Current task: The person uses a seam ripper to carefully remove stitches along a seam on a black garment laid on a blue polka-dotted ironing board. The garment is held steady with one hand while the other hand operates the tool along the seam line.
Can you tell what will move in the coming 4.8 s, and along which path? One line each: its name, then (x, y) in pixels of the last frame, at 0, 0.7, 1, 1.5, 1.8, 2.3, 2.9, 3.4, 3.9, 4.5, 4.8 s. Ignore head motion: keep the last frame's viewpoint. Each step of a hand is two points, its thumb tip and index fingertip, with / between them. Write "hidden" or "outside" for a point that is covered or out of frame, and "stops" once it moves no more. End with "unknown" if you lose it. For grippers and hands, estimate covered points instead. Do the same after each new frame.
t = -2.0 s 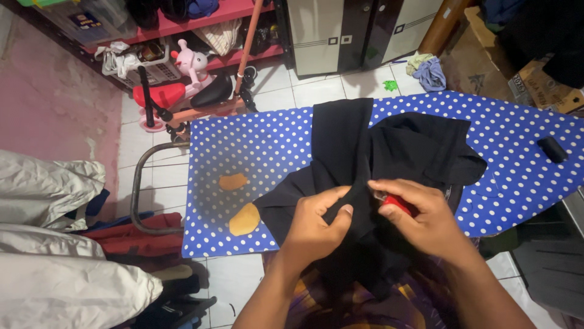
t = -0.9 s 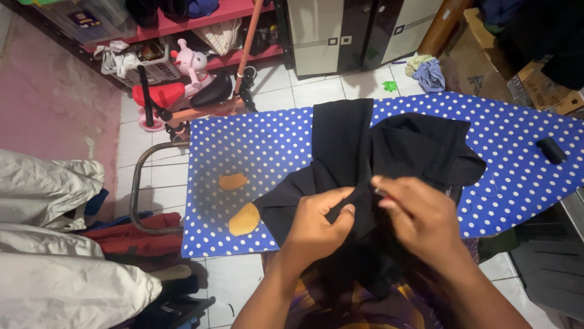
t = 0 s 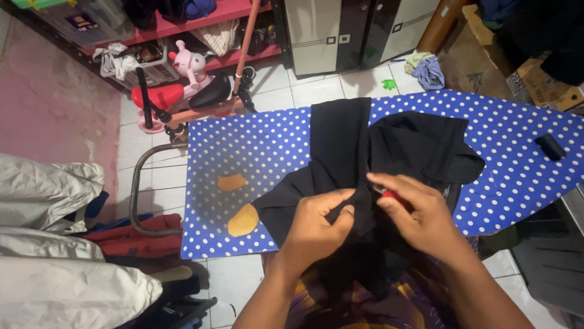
black garment: (363, 186) (333, 191) (319, 191) (310, 191) (321, 191) (356, 189) (364, 189) stops
red-handled seam ripper: (387, 194) (437, 152) (441, 162) (426, 168) (418, 181) (378, 200) (388, 206) (389, 206) (390, 206) (386, 208) (385, 210)
left hand: (351, 208)/(361, 191) (349, 212)/(349, 193) (342, 210)/(342, 191) (337, 210)/(340, 193) (339, 210)/(345, 196) (342, 218)/(348, 203) (351, 218)/(355, 210) (352, 220)/(358, 213) (354, 220)/(358, 213) (354, 218)/(356, 210) (357, 217)/(358, 207)
right hand: (379, 200)/(372, 176) (440, 157)/(436, 143) (425, 157)/(417, 158) (405, 166)/(410, 165) (399, 182)/(411, 168) (376, 202)/(373, 193) (368, 209)/(380, 200) (369, 211)/(382, 203) (369, 211)/(382, 203) (370, 214)/(376, 213) (372, 214)/(378, 215)

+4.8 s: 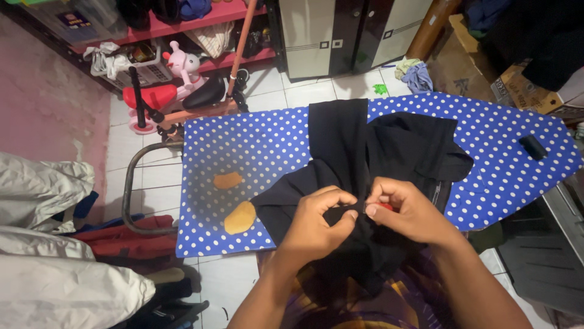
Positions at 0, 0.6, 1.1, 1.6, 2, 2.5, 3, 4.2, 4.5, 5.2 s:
red-handled seam ripper: (381, 207) (391, 199) (392, 203) (391, 204) (390, 204) (385, 210) (388, 236) (381, 197) (382, 197) (378, 202)
left hand: (354, 213)/(356, 203) (358, 211)/(362, 199) (357, 216)/(364, 191) (357, 218)/(366, 191) (357, 220)/(367, 193) (358, 217)/(367, 203) (328, 184)/(337, 177) (349, 212)/(348, 182) stops
right hand: (368, 211)/(374, 212) (376, 204)/(386, 198) (376, 208)/(391, 199) (374, 209)/(388, 200) (373, 211)/(387, 202) (371, 216)/(381, 217) (376, 250)/(388, 245) (364, 202)/(380, 191) (363, 203)/(378, 191) (364, 210)/(374, 209)

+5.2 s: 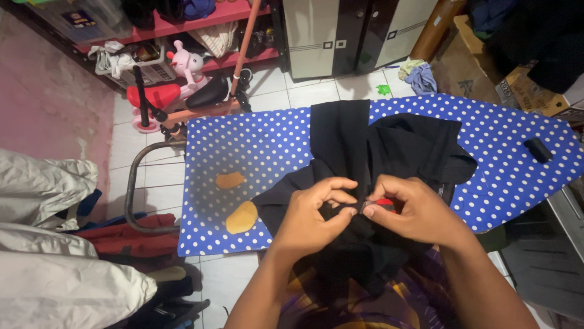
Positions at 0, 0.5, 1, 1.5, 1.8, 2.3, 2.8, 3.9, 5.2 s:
red-handled seam ripper: (381, 203) (382, 239) (384, 194) (381, 195) (381, 195) (382, 196) (382, 197) (381, 199) (397, 191)
left hand: (353, 211)/(354, 185) (326, 179)/(320, 168) (346, 206)/(341, 184) (348, 208)/(344, 186) (349, 209)/(346, 185) (351, 209)/(348, 185) (351, 209)/(348, 185) (353, 213)/(351, 188) (323, 178)/(316, 173)
right hand: (366, 211)/(376, 210) (369, 252)/(380, 242) (366, 199)/(382, 188) (363, 200)/(379, 191) (364, 200)/(378, 190) (366, 200)/(383, 191) (365, 201)/(382, 190) (366, 207)/(378, 201) (383, 195)/(390, 196)

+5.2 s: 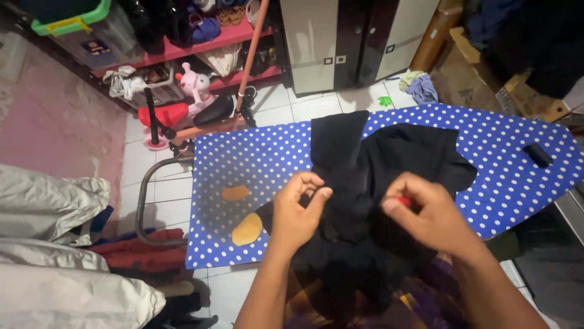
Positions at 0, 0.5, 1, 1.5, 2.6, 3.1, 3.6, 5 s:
red-handled seam ripper: (401, 201) (379, 206) (366, 209) (366, 212) (377, 215) (383, 211) (381, 210) (373, 214)
left hand: (327, 189)/(321, 184) (333, 203)/(328, 191) (344, 201)/(344, 210) (341, 201)/(339, 210) (345, 198)/(344, 213) (348, 191)/(348, 206) (350, 188)/(347, 199) (342, 213)/(336, 200)
right hand: (386, 205)/(394, 206) (359, 209)/(356, 196) (345, 214)/(356, 214) (347, 220)/(358, 221) (357, 220)/(366, 218) (365, 214)/(372, 212) (364, 213)/(370, 214) (355, 220)/(364, 220)

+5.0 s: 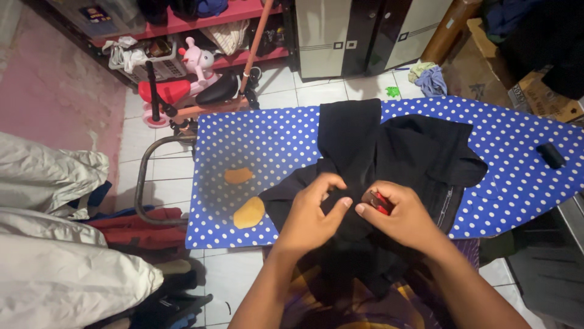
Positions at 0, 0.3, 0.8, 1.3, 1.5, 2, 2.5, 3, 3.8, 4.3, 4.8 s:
red-handled seam ripper: (378, 203) (376, 207) (378, 189) (383, 190) (397, 181) (400, 189) (385, 200) (379, 197) (394, 204) (401, 201) (428, 189)
left hand: (347, 201)/(341, 188) (344, 203)/(341, 185) (346, 206)/(349, 181) (348, 207)/(353, 180) (344, 208)/(354, 179) (345, 211)/(353, 180) (349, 211)/(355, 181) (349, 213)/(358, 182) (356, 215)/(353, 180) (353, 213)/(357, 181) (356, 211)/(362, 181)
right hand: (359, 209)/(368, 209) (358, 214)/(365, 214) (362, 186)/(363, 181) (365, 188)/(367, 182) (376, 178)/(376, 179) (396, 193)/(398, 177) (370, 204)/(377, 186) (372, 203)/(370, 186) (384, 212)/(387, 195) (372, 202)/(376, 201) (403, 183)/(403, 192)

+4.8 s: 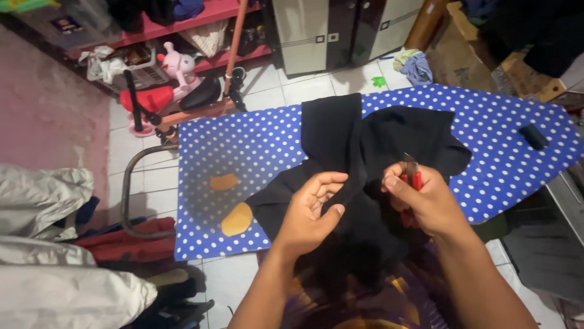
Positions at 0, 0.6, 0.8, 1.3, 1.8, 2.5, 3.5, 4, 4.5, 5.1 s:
black garment: (357, 183) (289, 189) (276, 193) (274, 196) (271, 199) (274, 210) (344, 186) (346, 183) (341, 185) (335, 185)
red-handled seam ripper: (412, 181) (420, 146) (407, 146) (400, 144) (379, 147) (400, 151) (354, 203) (355, 204) (347, 199) (341, 201)
left hand: (343, 209)/(347, 178) (305, 216)/(303, 188) (302, 216)/(301, 190) (297, 219)/(295, 193) (294, 223)/(293, 197) (291, 234)/(288, 208) (327, 218)/(318, 197) (331, 219)/(331, 187) stops
right hand: (388, 177)/(389, 186) (401, 149)/(401, 145) (391, 154)/(391, 147) (388, 151)/(387, 140) (374, 152)/(370, 149) (378, 148)/(379, 149) (355, 202)/(353, 195) (338, 214)/(339, 202) (352, 201)/(348, 190) (341, 206)/(345, 196)

